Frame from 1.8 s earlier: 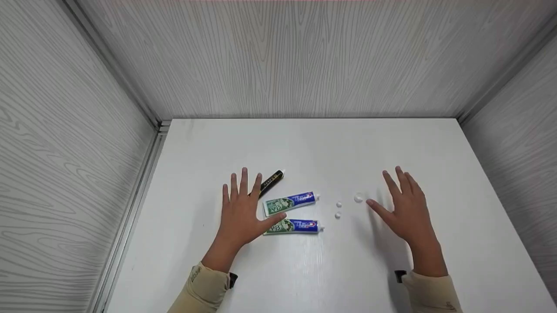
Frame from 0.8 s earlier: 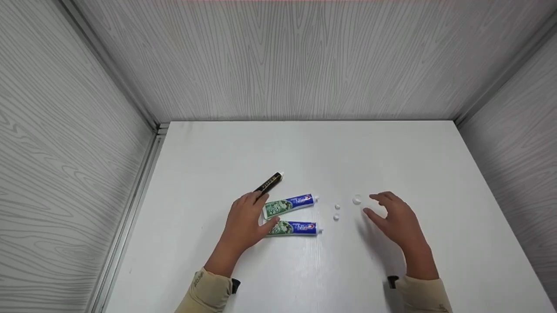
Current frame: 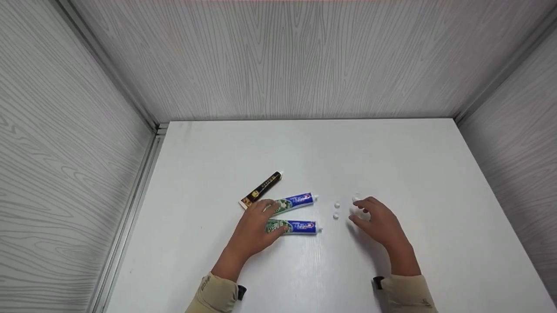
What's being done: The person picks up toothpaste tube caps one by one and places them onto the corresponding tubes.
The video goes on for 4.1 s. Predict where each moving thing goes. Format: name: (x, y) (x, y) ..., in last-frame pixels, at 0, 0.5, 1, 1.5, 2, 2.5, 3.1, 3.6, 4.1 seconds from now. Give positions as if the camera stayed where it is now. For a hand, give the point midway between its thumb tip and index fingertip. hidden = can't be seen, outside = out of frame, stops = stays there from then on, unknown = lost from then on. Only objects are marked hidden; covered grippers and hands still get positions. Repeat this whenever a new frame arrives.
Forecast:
left hand: (280, 212) (289, 218) (295, 221) (298, 222) stops
right hand: (348, 206) (340, 213) (334, 212) stops

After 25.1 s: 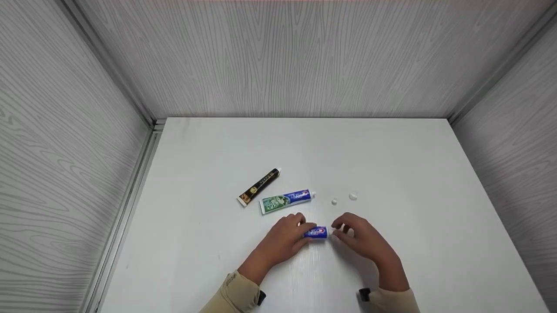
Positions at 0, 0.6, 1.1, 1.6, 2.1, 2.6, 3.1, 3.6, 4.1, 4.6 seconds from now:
left hand: (311, 228) (306, 228) (306, 228) (304, 220) (298, 206) (296, 196) (295, 192) (294, 193) (292, 195) (292, 197)
right hand: (330, 226) (328, 226) (332, 219) (335, 207) (335, 201) (333, 199) (330, 197) (328, 201) stops

